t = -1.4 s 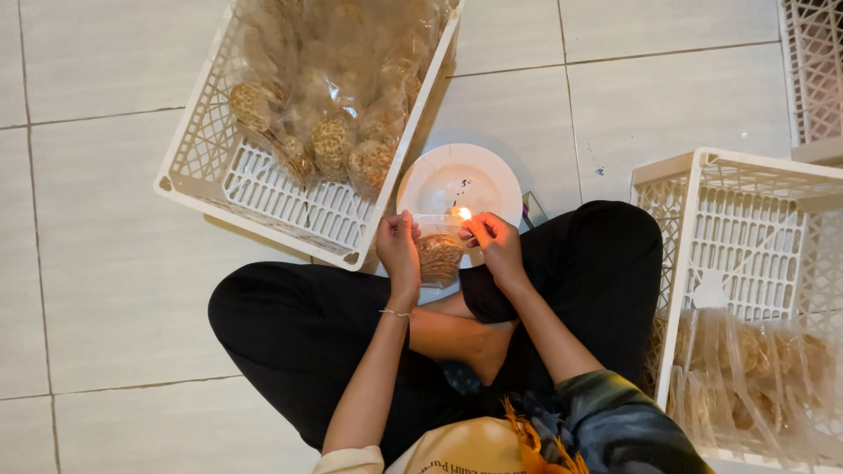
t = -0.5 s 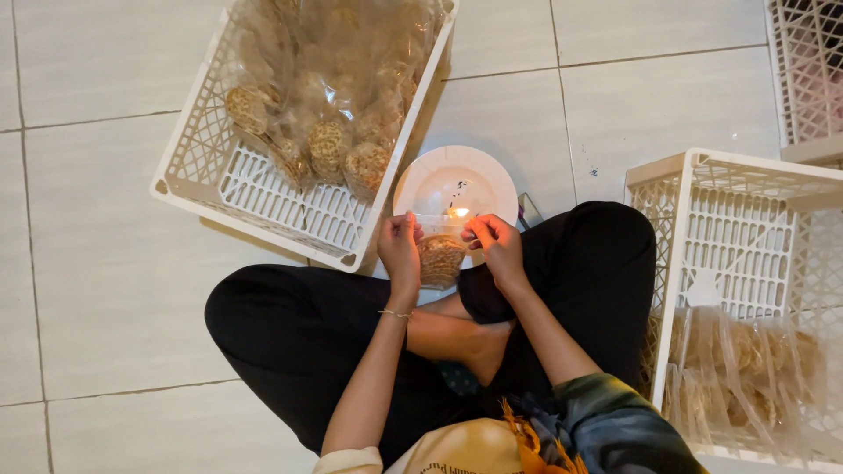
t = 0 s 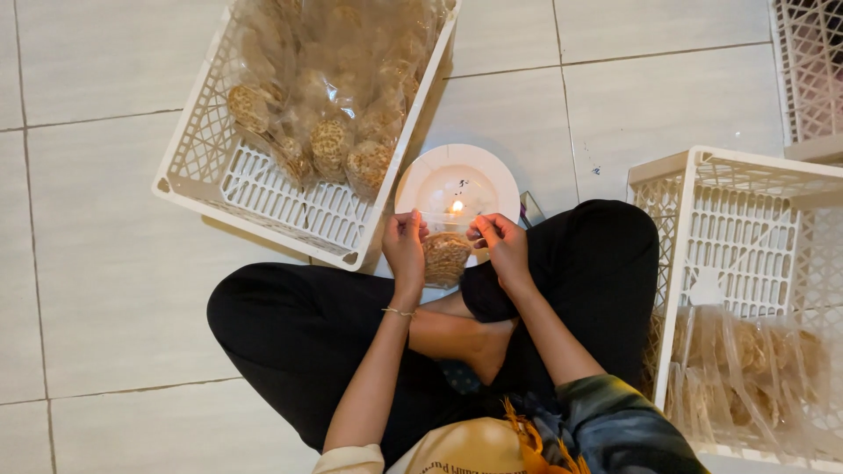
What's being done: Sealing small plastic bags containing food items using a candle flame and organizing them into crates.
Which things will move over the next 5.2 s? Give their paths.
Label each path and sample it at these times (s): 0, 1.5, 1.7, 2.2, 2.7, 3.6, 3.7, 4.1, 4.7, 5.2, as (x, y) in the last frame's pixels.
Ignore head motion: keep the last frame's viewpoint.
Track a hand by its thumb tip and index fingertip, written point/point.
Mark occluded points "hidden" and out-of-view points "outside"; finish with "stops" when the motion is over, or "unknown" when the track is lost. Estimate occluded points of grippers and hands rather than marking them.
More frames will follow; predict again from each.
left hand: (414, 212)/(417, 220) (434, 219)/(435, 228) (438, 220)/(437, 231) (440, 221)/(439, 233) (440, 220)/(439, 232) (432, 214)/(433, 226) (433, 213)/(433, 226) (427, 214)/(429, 224) (420, 211)/(423, 221) (415, 208)/(419, 219)
right hand: (479, 218)/(472, 225) (459, 245)/(463, 238) (461, 247)/(464, 244) (463, 241)/(467, 236) (467, 244)/(472, 224) (471, 243)/(478, 224) (470, 243)/(478, 226) (470, 243)/(471, 242) (475, 233)/(470, 236) (474, 225)/(469, 231)

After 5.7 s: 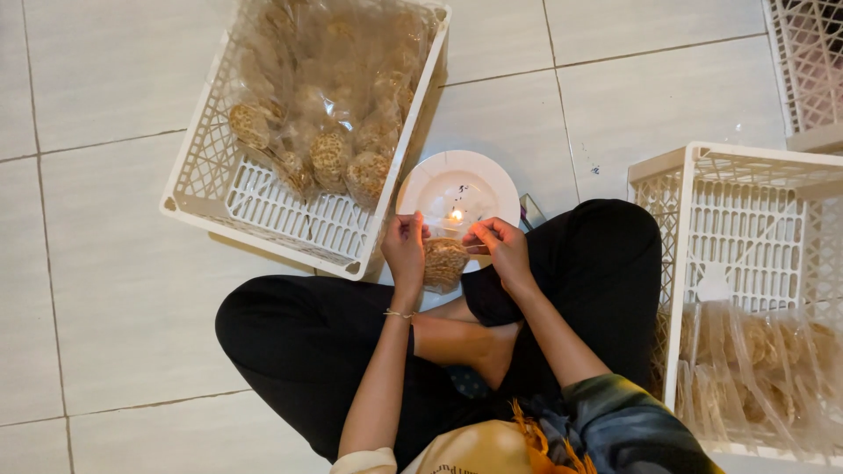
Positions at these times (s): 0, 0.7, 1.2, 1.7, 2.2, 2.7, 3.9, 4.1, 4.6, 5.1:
left hand: (417, 213)/(420, 223) (422, 213)/(426, 224) (430, 213)/(433, 225) (429, 214)/(432, 226) (440, 220)/(440, 231) (452, 227)/(452, 237) (430, 225)/(428, 228) (425, 221)/(424, 226) (427, 219)/(424, 225) (431, 218)/(429, 223)
right hand: (476, 226)/(472, 233) (482, 225)/(476, 232) (489, 227)/(483, 233) (484, 236)/(480, 235) (471, 246)/(472, 243) (467, 247)/(471, 243) (471, 240)/(472, 230) (473, 235)/(469, 241) (479, 232)/(472, 242) (485, 230)/(476, 241)

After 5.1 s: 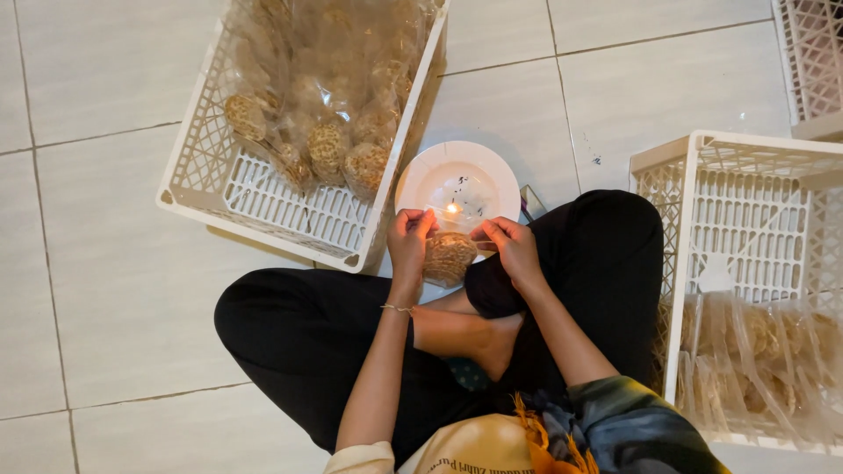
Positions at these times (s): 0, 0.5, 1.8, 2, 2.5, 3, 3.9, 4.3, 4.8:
left hand: (431, 211)/(429, 216) (437, 212)/(435, 218) (449, 224)/(445, 230) (452, 227)/(448, 232) (455, 230)/(450, 235) (452, 229)/(448, 233) (435, 215)/(435, 222) stops
right hand: (485, 223)/(476, 234) (490, 223)/(480, 234) (466, 240)/(468, 239) (464, 240)/(465, 239) (464, 239)/(464, 237) (467, 238)/(467, 235) (468, 234)/(466, 238) (468, 230)/(466, 235) (471, 223)/(468, 230)

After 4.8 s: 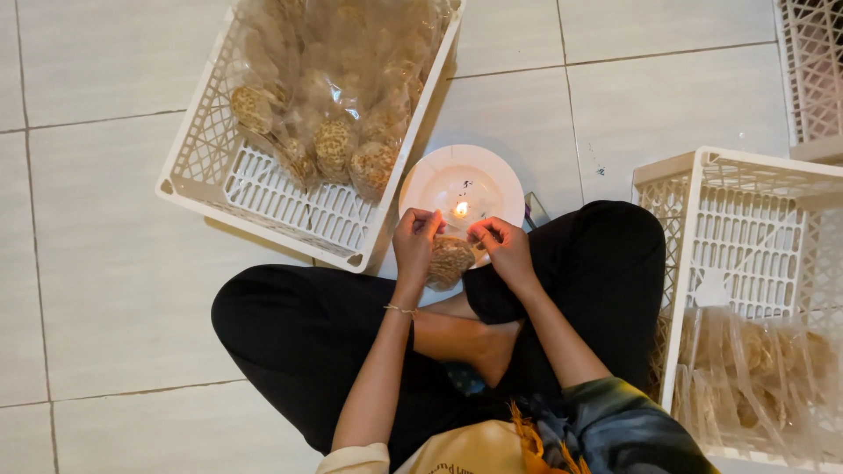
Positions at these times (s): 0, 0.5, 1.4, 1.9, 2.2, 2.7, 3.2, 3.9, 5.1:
left hand: (439, 212)/(436, 219) (438, 212)/(436, 218) (442, 216)/(441, 222) (440, 215)/(438, 221) (437, 215)/(435, 220) (442, 218)/(440, 223) (465, 236)/(461, 240) (465, 236)/(460, 240) (459, 229)/(454, 234)
right hand: (472, 227)/(469, 233) (473, 227)/(469, 233) (479, 227)/(475, 233) (477, 226)/(474, 232) (473, 224)/(471, 231) (472, 233)/(472, 234) (468, 240)/(471, 236) stops

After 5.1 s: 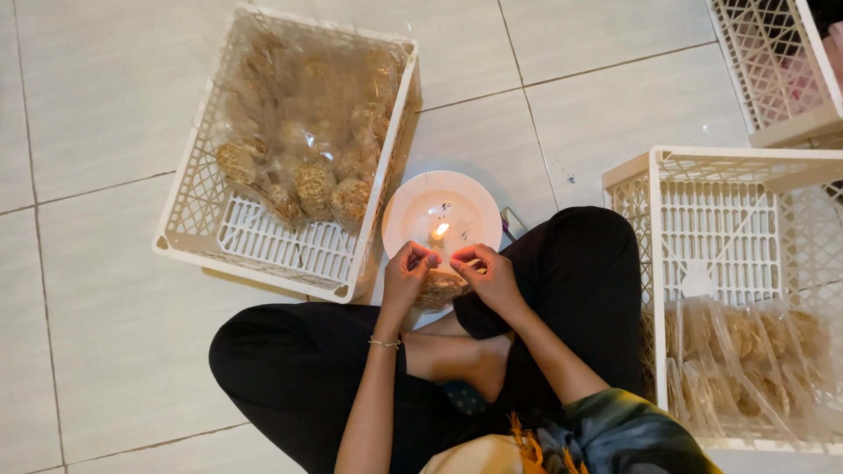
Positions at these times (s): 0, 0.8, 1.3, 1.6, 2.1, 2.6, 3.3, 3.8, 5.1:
left hand: (437, 254)/(434, 259) (421, 244)/(420, 249) (419, 239)/(420, 246) (418, 239)/(420, 244) (418, 239)/(422, 245) (423, 242)/(427, 247) (427, 248)/(429, 254) (449, 258)/(446, 262) (445, 256)/(444, 263)
right hand: (451, 266)/(454, 261) (450, 254)/(449, 260) (450, 250)/(448, 255) (450, 249)/(449, 254) (453, 249)/(452, 254) (457, 251)/(457, 257) (452, 260)/(451, 259) (447, 260)/(451, 254) (453, 262)/(457, 234)

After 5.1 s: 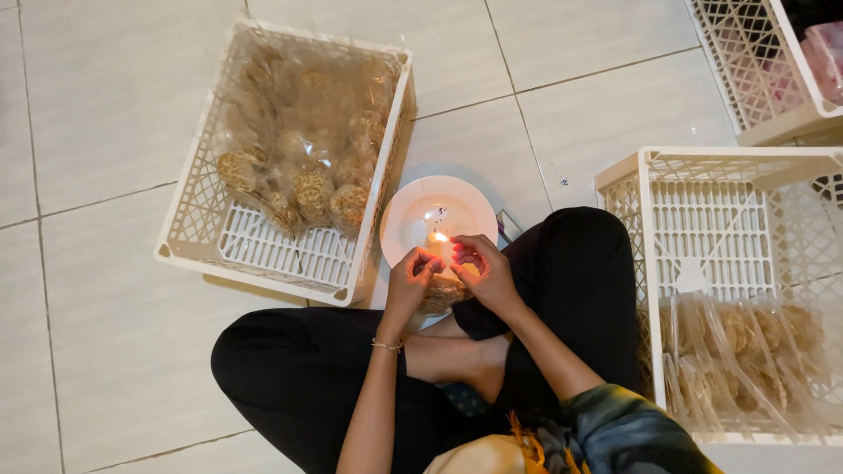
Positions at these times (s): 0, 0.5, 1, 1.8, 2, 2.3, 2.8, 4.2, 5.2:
small clear plastic bag of round brown crackers: (443, 288) (444, 289) (438, 288) (436, 291) (435, 293) (437, 293) (438, 292) (453, 283) outside
left hand: (440, 260)/(439, 266) (440, 260)/(439, 266) (434, 255)/(433, 263) (422, 253)/(427, 259) (423, 251)/(429, 259) (423, 251)/(428, 259) (427, 253)/(432, 262) (441, 268)/(445, 272) (376, 248)/(381, 249)
right hand: (448, 265)/(451, 237) (449, 263)/(452, 243) (468, 252)/(471, 268) (451, 262)/(452, 270) (451, 262)/(453, 270) (452, 261)/(454, 267) (454, 267)/(457, 272) (452, 301)/(452, 275) outside

